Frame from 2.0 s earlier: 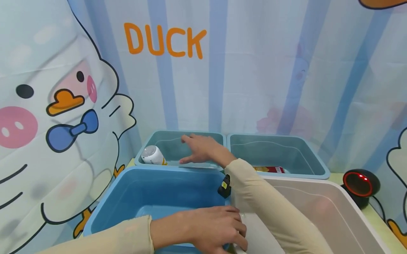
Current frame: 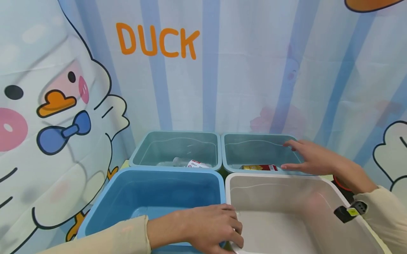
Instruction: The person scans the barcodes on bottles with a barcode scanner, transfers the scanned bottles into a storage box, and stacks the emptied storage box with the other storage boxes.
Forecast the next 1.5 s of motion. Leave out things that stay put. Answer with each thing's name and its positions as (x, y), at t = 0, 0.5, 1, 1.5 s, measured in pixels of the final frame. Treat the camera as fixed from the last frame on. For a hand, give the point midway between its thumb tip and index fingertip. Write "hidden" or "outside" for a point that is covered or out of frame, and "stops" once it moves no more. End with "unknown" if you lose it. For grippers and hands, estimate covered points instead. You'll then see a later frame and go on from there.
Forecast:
right hand: (274, 155) (297, 170) (321, 187) unknown

